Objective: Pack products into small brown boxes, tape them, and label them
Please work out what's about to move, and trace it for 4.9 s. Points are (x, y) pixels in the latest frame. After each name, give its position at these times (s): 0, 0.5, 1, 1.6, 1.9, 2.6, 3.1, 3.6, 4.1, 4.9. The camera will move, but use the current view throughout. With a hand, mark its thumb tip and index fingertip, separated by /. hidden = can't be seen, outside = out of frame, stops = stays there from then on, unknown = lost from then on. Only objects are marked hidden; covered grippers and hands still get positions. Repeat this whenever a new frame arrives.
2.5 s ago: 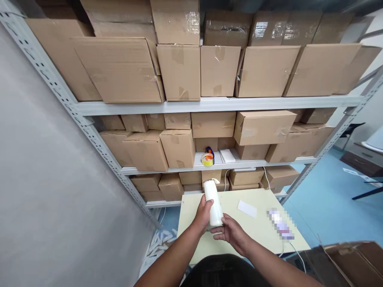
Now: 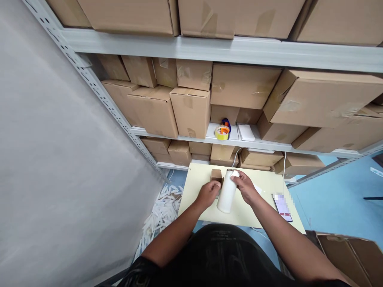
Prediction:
white bottle: (227, 191) (225, 171) (220, 181) (221, 185) (221, 185) hidden hidden hidden hidden hidden
small green and white product box: (216, 180) (216, 187) (216, 185) (221, 185) (220, 184) (219, 185) (221, 186) (220, 185) (220, 187) (199, 166)
left hand: (219, 185)/(221, 187) (211, 183)/(209, 184) (211, 182)/(210, 184) (214, 183)/(214, 184) (219, 188)/(216, 181) (217, 171)/(213, 169) (218, 188)/(220, 186) (218, 190)/(221, 189) (219, 194)/(215, 184) (196, 170)/(195, 163)
right hand: (232, 176)/(231, 172) (230, 164)/(236, 157) (218, 185)/(221, 175) (226, 190)/(230, 178) (225, 190)/(228, 177) (227, 190)/(222, 184) (226, 188)/(225, 182) (226, 190)/(223, 190) (226, 195)/(224, 185) (199, 173)/(200, 165)

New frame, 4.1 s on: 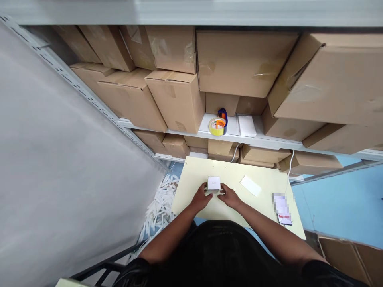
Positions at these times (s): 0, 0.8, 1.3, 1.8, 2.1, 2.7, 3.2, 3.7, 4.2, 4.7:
small green and white product box: (214, 186) (194, 162) stops
orange and blue tape dispenser: (218, 124) (218, 124) (219, 124) (238, 161) (245, 198) (245, 201) (248, 199) stops
left hand: (211, 195)/(208, 183) (189, 167)/(189, 158) (175, 180)/(176, 181) (182, 185)/(184, 185) (188, 188)/(190, 188) (210, 215)/(210, 213) (188, 252)/(190, 247) outside outside outside
right hand: (219, 196)/(218, 184) (193, 170)/(195, 160) (220, 124)/(228, 124) (236, 163)/(238, 162) (246, 203)/(247, 204) (253, 206)/(257, 203) (234, 208)/(233, 204) (163, 286)/(168, 272) outside outside

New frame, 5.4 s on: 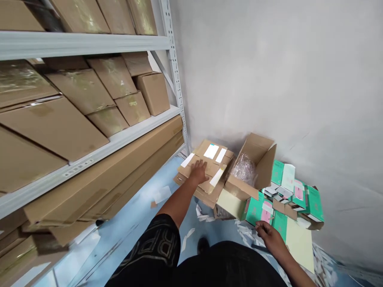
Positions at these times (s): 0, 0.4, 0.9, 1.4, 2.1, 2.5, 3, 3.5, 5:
small brown cardboard box with white labels: (211, 159) (206, 156) (202, 151) (268, 205) outside outside hidden hidden hidden
left hand: (208, 178)/(206, 163) (212, 173)/(210, 164) (190, 161)/(192, 162) (229, 190)/(233, 188) outside outside outside outside outside
right hand: (255, 226)/(254, 227) (255, 227)/(256, 232) (256, 227)/(255, 229) (312, 225)/(319, 209) outside unknown

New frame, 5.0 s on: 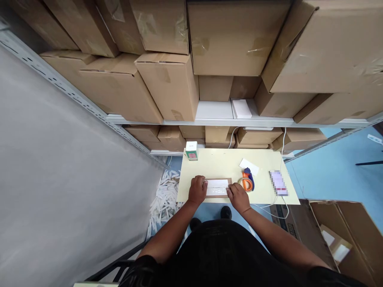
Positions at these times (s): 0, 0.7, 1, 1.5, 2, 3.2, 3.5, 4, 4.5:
orange and blue tape dispenser: (247, 181) (245, 180) (248, 182) (243, 176) (216, 184) stops
left hand: (205, 181)/(206, 179) (208, 186)/(212, 184) (209, 185)/(209, 184) (210, 185)/(215, 189) (203, 179)/(209, 179) (196, 185)/(197, 190) (194, 185)/(196, 190) (200, 185)/(201, 188) (217, 199)/(211, 177)
right hand: (227, 188)/(227, 188) (247, 182)/(251, 184) (254, 184)/(253, 186) (249, 179)/(250, 173) (224, 191)/(221, 181) (223, 192)/(219, 177) (220, 192)/(218, 178) (220, 193)/(218, 179) (223, 194)/(219, 180)

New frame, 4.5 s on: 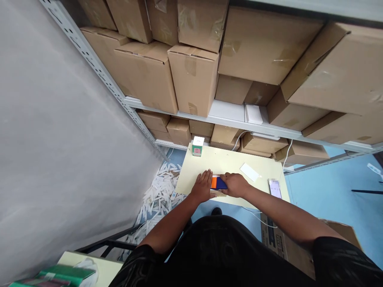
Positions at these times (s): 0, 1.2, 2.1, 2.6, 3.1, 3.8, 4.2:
orange and blue tape dispenser: (218, 183) (246, 189) (249, 185) (251, 188) stops
small brown cardboard box with white labels: (215, 188) (219, 188) (219, 187) (218, 191) (220, 177) (218, 184) (218, 180)
left hand: (216, 195)/(213, 173) (216, 198)/(214, 179) (211, 185)/(205, 174) (209, 185)/(207, 183) (207, 192)/(205, 178) unknown
right hand: (222, 191)/(220, 178) (249, 195)/(246, 181) (252, 190)/(252, 184) (232, 191)/(232, 197) (234, 195)/(232, 183) (233, 177)/(228, 183) (232, 181)/(231, 181)

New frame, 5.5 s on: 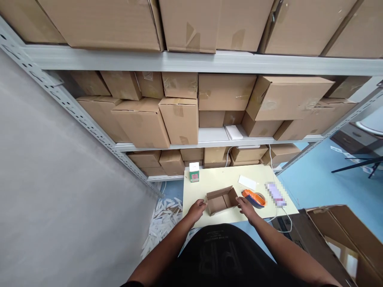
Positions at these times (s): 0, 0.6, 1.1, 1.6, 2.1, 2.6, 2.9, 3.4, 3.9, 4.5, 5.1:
small brown cardboard box with white labels: (222, 201) (221, 199) (224, 204) (221, 277) outside hidden hidden hidden hidden hidden hidden
left hand: (208, 203)/(206, 202) (212, 208)/(210, 202) (216, 219)/(213, 216) outside unknown

